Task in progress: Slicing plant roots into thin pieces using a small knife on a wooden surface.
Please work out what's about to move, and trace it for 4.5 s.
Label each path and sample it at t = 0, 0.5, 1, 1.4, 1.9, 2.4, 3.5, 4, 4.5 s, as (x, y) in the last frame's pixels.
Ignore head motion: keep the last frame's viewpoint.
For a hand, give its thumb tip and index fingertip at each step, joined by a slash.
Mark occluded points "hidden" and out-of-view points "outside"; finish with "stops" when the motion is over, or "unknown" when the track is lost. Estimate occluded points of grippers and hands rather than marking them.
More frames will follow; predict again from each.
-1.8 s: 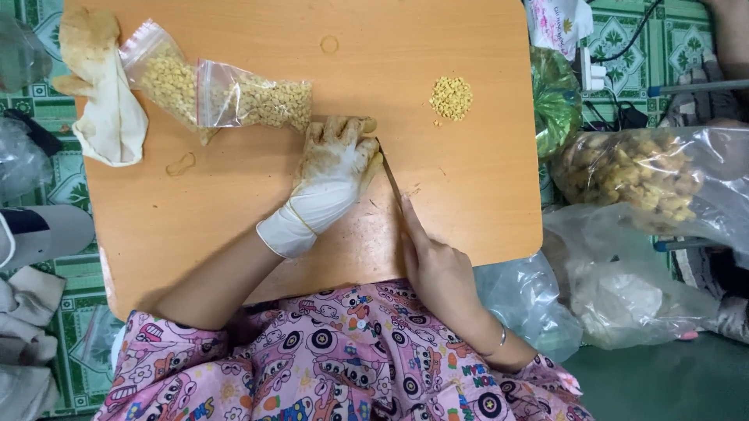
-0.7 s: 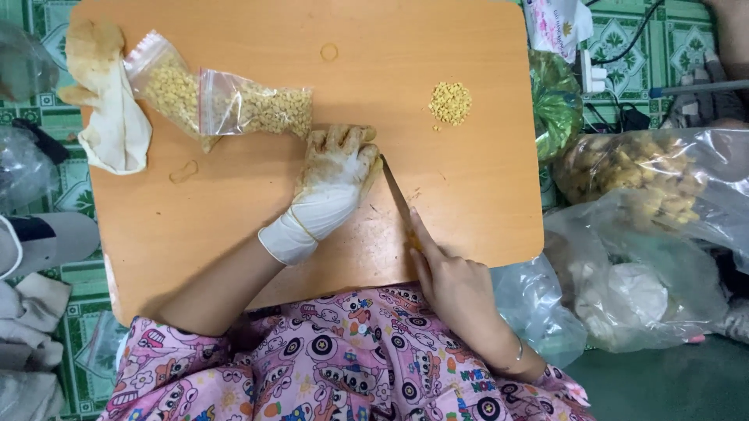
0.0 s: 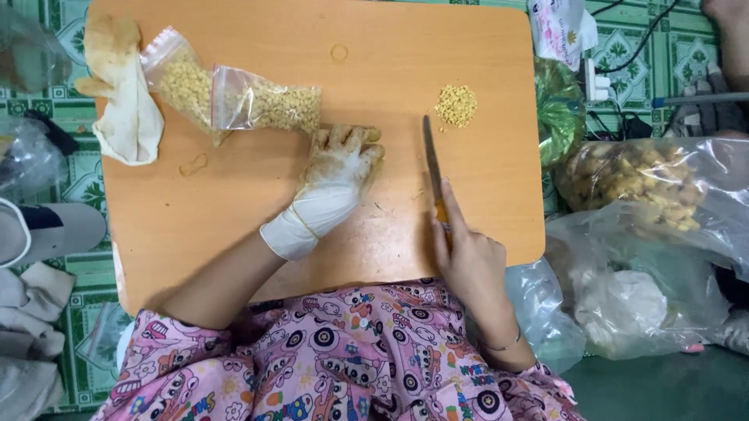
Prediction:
small knife with yellow handle: (437, 185) (427, 186) (426, 183) (427, 184) (414, 193) (409, 189) (398, 197) (400, 198) (458, 182)
left hand: (381, 160)/(375, 148) (394, 157)/(382, 142) (374, 168)/(384, 150) (377, 166)/(381, 146) (392, 173)/(389, 127) (374, 141)/(382, 113) (372, 178)/(385, 152) (373, 183)/(389, 149) (378, 164)/(371, 156)
right hand: (434, 223)/(444, 179) (429, 221)/(435, 177) (428, 220)/(435, 177) (427, 221)/(436, 178) (419, 234)/(423, 190) (417, 235)/(421, 189) (407, 242)/(404, 196) (403, 242)/(402, 193) (478, 214)/(478, 190)

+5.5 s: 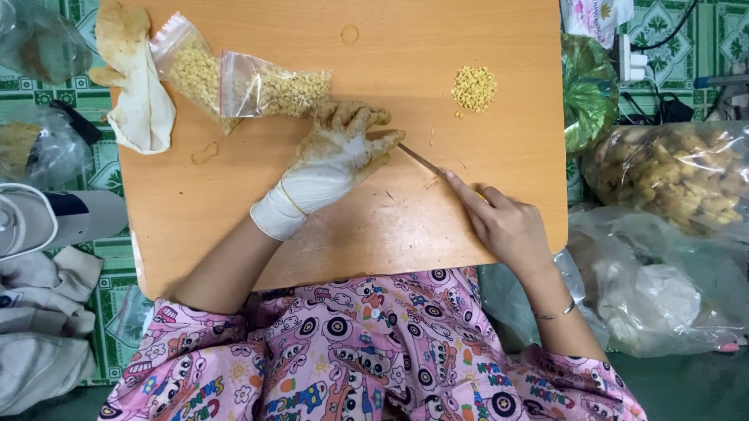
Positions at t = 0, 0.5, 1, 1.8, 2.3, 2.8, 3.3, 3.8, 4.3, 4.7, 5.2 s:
small knife with yellow handle: (440, 172) (445, 175) (470, 172) (510, 154) (513, 157) (460, 189) (446, 190) (461, 183) (454, 187) (472, 176) (444, 181)
left hand: (375, 150)/(396, 124) (388, 158)/(399, 138) (382, 146)/(398, 122) (361, 125)/(382, 105) (360, 133)/(382, 113) (348, 97)/(362, 80) (370, 198)/(360, 152) (386, 149)/(367, 152) (393, 163)/(384, 145) (409, 143)/(400, 132) (394, 127)/(393, 118)
right hand: (471, 201)/(446, 178) (479, 200)/(446, 178) (502, 199)/(488, 173) (529, 188)/(524, 155) (527, 184)/(525, 160) (478, 219)/(472, 201) (465, 216)/(458, 198) (479, 210)/(473, 188) (473, 214)/(468, 192) (487, 207)/(485, 185) (461, 212)/(453, 184)

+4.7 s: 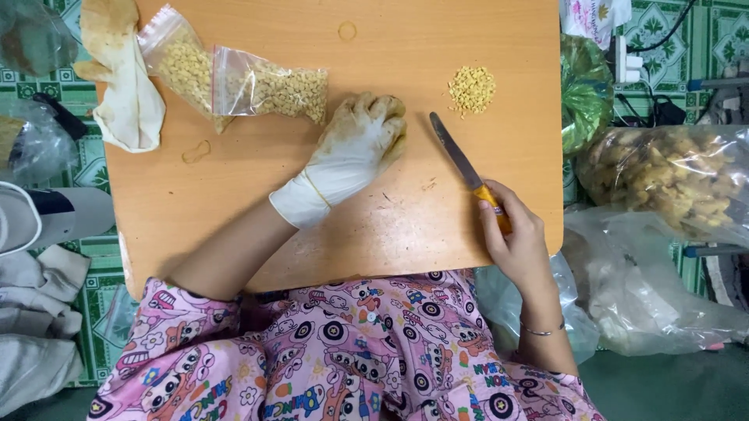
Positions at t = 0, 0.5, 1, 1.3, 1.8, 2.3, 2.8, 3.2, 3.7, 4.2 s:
small knife with yellow handle: (470, 174) (441, 179) (441, 178) (442, 177) (461, 175) (470, 172) (476, 160) (473, 152) stops
left hand: (407, 140)/(398, 128) (392, 123)/(391, 114) (392, 128)/(402, 116) (407, 125)/(404, 123) (391, 131)/(394, 124) (400, 137)/(394, 125) (412, 135)/(400, 127) (413, 112)/(405, 114) (409, 132)/(408, 121) (408, 137)/(407, 126)
right hand: (485, 205)/(483, 184) (459, 211)/(451, 182) (456, 208)/(447, 180) (459, 207)/(447, 177) (484, 201)/(473, 177) (490, 195)/(481, 172) (505, 193)/(491, 167) (496, 172)/(485, 155) stops

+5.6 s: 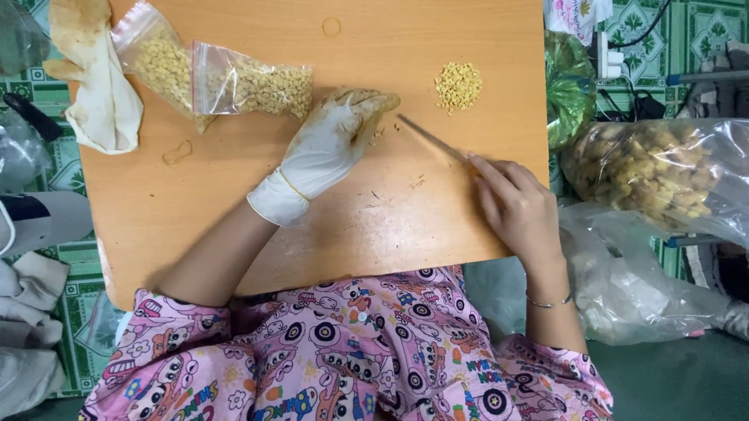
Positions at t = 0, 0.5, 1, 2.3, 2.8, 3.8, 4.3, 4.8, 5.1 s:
small knife with yellow handle: (454, 153) (434, 161) (433, 161) (437, 169) (416, 176) (420, 172) stops
left hand: (381, 121)/(394, 107) (386, 129)/(379, 118) (377, 128)/(381, 118) (329, 124)/(358, 114) (330, 142)/(354, 105) (342, 136)/(355, 112) (332, 143)/(352, 109) (341, 129)/(350, 113) (337, 136)/(349, 110)
right hand: (482, 177)/(471, 158) (463, 182)/(451, 165) (462, 181)/(450, 166) (458, 196)/(450, 170) (439, 202)/(431, 180) (441, 195)/(434, 172) stops

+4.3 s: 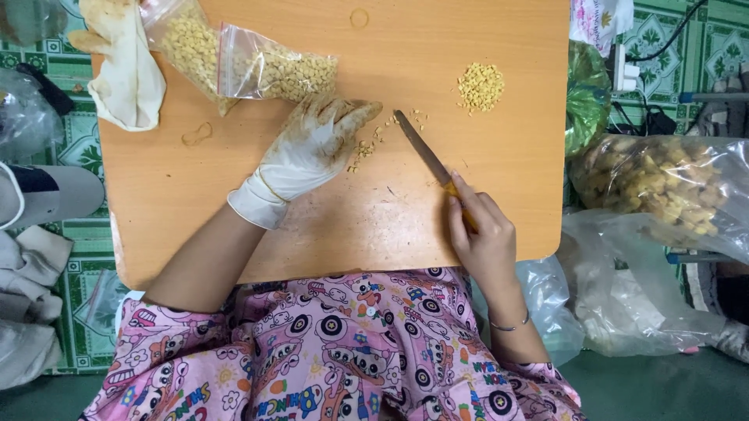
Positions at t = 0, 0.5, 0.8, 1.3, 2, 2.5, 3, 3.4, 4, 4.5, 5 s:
small knife with yellow handle: (439, 171) (439, 171) (439, 171) (434, 173) (450, 166) (454, 171) (448, 176) (439, 174) (446, 157) (419, 172) (421, 171)
left hand: (351, 136)/(376, 103) (359, 122)/(372, 106) (354, 129)/(371, 103) (353, 134)/(371, 100) (352, 133)/(378, 105) (365, 129)/(369, 127) (352, 135)/(377, 105) (369, 132)/(371, 103) (360, 129)/(381, 108) (351, 133)/(378, 101) (356, 137)/(376, 114)
right hand: (455, 198)/(452, 173) (456, 199)/(453, 174) (457, 200)/(452, 174) (447, 206)/(443, 178) (472, 197)/(465, 171) (474, 201)/(468, 172) (470, 207)/(463, 180) (458, 202)/(450, 175) (457, 186)/(458, 158) (440, 198)/(432, 178) (438, 193)/(425, 177)

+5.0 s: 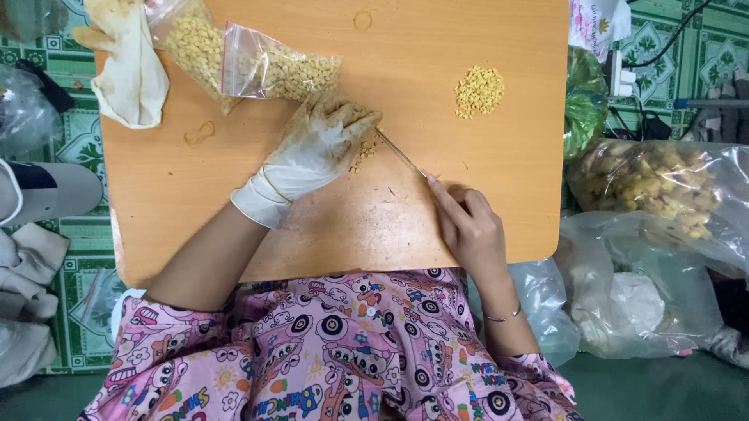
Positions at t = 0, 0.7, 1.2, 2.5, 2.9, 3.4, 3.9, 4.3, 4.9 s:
left hand: (357, 137)/(378, 114) (374, 135)/(363, 101) (365, 136)/(379, 110) (372, 145)/(387, 86) (367, 133)/(386, 108) (364, 132)/(392, 97) (362, 125)/(387, 92) (347, 117)/(378, 78) (348, 122)/(378, 85)
right hand: (438, 194)/(426, 178) (440, 194)/(427, 175) (442, 195)/(434, 171) (435, 201)/(430, 185) (430, 203)/(431, 185) (443, 201)/(446, 173) (446, 199)/(449, 178) (435, 211)/(436, 188) (440, 209)/(444, 188)

